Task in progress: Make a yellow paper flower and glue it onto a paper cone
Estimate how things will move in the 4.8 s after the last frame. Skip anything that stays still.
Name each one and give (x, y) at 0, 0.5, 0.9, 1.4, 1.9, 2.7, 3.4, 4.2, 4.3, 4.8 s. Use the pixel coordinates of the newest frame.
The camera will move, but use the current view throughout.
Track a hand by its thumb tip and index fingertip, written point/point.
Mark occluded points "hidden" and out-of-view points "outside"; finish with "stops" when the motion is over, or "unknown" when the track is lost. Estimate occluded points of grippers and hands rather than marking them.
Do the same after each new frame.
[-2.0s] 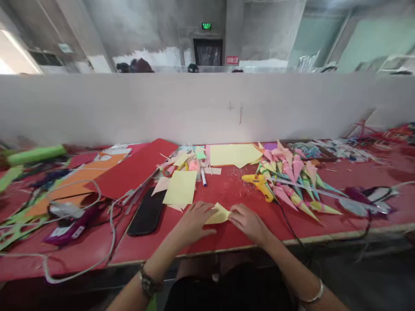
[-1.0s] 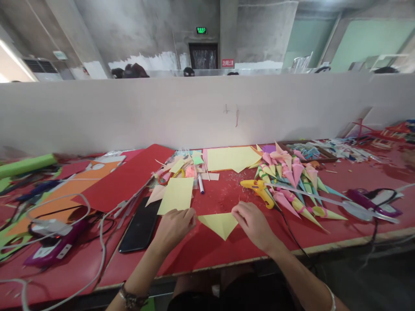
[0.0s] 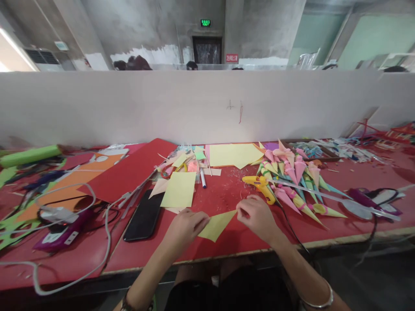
yellow origami paper: (216, 225) (218, 227) (215, 215) (210, 212) (222, 221) (216, 236) (208, 222) (210, 212) (214, 213) (217, 214)
left hand: (207, 217)/(204, 226) (199, 218)/(196, 227) (208, 221)/(213, 208) (210, 219)/(212, 222) (204, 219)/(204, 230) (207, 249)/(198, 204) (200, 214)/(198, 203) (213, 219)/(213, 230) (216, 220)/(215, 231) (213, 222)/(214, 232)
right hand: (242, 209)/(240, 215) (231, 218)/(235, 227) (231, 212)/(232, 223) (213, 237)/(221, 202) (237, 210)/(234, 198) (226, 223)/(220, 224) (220, 246)/(216, 224) (225, 218)/(226, 209) (222, 221)/(221, 224) (221, 220)/(221, 227)

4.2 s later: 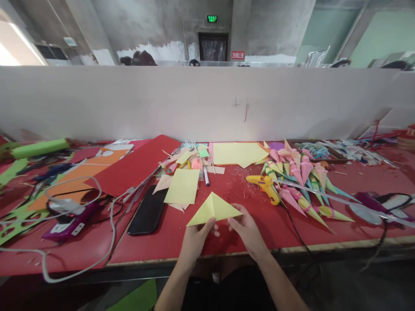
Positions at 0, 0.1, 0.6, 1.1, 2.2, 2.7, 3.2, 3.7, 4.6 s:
yellow origami paper: (213, 209) (218, 210) (220, 211) (223, 216) (223, 221) (219, 217) (219, 215) (215, 215) (223, 216)
left hand: (216, 216)/(216, 227) (219, 218)/(218, 228) (216, 220)/(217, 229) (218, 222)/(217, 226) (224, 223)/(222, 223) (222, 219)/(223, 217) (222, 216)/(223, 214) (218, 216)/(219, 214) (217, 220)/(213, 237)
right hand: (228, 216)/(229, 207) (225, 219)/(224, 222) (224, 218)/(223, 225) (220, 224)/(215, 216) (218, 227)/(215, 227) (227, 215)/(226, 217) (228, 214)/(232, 218) (229, 212)/(226, 212) (225, 211)/(229, 222)

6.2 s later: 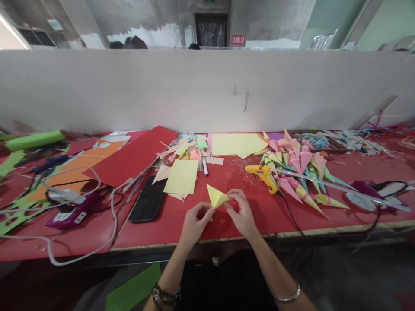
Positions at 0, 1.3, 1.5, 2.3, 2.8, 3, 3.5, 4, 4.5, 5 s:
yellow origami paper: (217, 198) (220, 196) (219, 196) (220, 197) (217, 198) (219, 197) (216, 205) (216, 204) (218, 213) (216, 210)
left hand: (213, 209)/(213, 211) (219, 207)/(219, 211) (219, 207)/(216, 215) (220, 207)/(221, 210) (218, 207)/(221, 205) (218, 206)/(219, 204) (212, 213)/(218, 208) (219, 209)/(218, 198) (208, 203)/(210, 213) (208, 201)/(206, 214)
right hand: (226, 203)/(225, 200) (222, 205)/(219, 199) (221, 206)/(217, 201) (221, 205)/(220, 199) (219, 207)/(216, 202) (219, 208)/(216, 202) (226, 201)/(222, 196) (225, 196)/(226, 204) (235, 195)/(229, 193) (233, 220)/(224, 210)

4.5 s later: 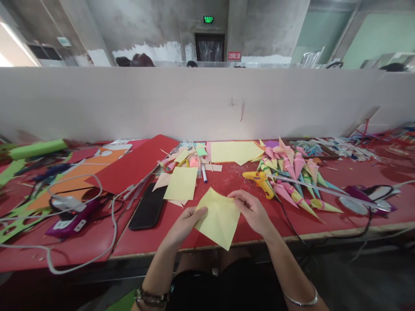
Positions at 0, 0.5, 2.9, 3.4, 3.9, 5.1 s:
yellow origami paper: (218, 217) (216, 214) (207, 209) (208, 210) (210, 209) (214, 200)
left hand: (208, 207)/(210, 217) (208, 206)/(207, 219) (199, 207)/(203, 205) (198, 208)/(203, 207) (203, 208)/(206, 204) (200, 208)/(196, 197)
right hand: (234, 199)/(228, 197) (232, 224)/(223, 214) unknown

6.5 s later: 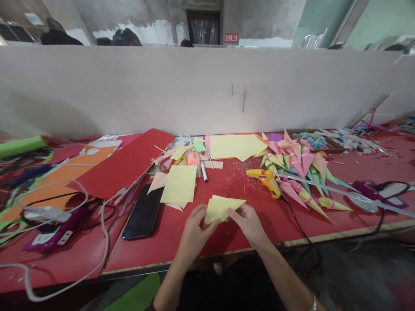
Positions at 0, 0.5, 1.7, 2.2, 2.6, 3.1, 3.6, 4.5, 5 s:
yellow origami paper: (222, 208) (221, 206) (219, 207) (218, 204) (220, 210) (221, 210) (218, 218) stops
left hand: (218, 219)/(219, 212) (219, 214)/(209, 196) (213, 216)/(214, 216) (217, 217)/(216, 220) (218, 220)/(218, 220) (217, 218)/(221, 223) (221, 219)/(223, 221) (224, 221)/(220, 227) (216, 217)/(209, 232)
right hand: (227, 207)/(225, 207) (222, 214)/(221, 217) (223, 216)/(222, 222) (221, 216)/(219, 216) (221, 219)/(218, 217) (222, 216)/(218, 215) (220, 227)/(217, 223) (224, 221)/(221, 220) (224, 223)/(222, 208)

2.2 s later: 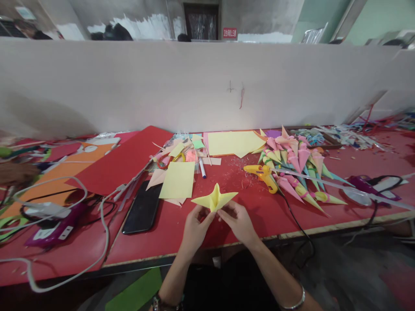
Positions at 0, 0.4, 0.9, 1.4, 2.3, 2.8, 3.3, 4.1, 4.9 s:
yellow origami paper: (215, 200) (218, 205) (218, 205) (216, 212) (216, 216) (216, 213) (217, 216) (223, 214) (224, 216)
left hand: (214, 212)/(213, 215) (215, 215)/(215, 215) (214, 213)/(218, 217) (218, 214)/(220, 216) (221, 215)/(218, 221) (213, 212)/(207, 227) (212, 212)/(209, 225) (217, 212)/(217, 225) (219, 216)/(213, 233)
right hand: (218, 210)/(217, 211) (219, 214)/(215, 212) (219, 211)/(216, 210) (218, 221)/(215, 217) (221, 215)/(219, 215) (221, 217)/(219, 203) (223, 233)/(215, 216) (223, 215)/(222, 217) (228, 211)/(226, 195)

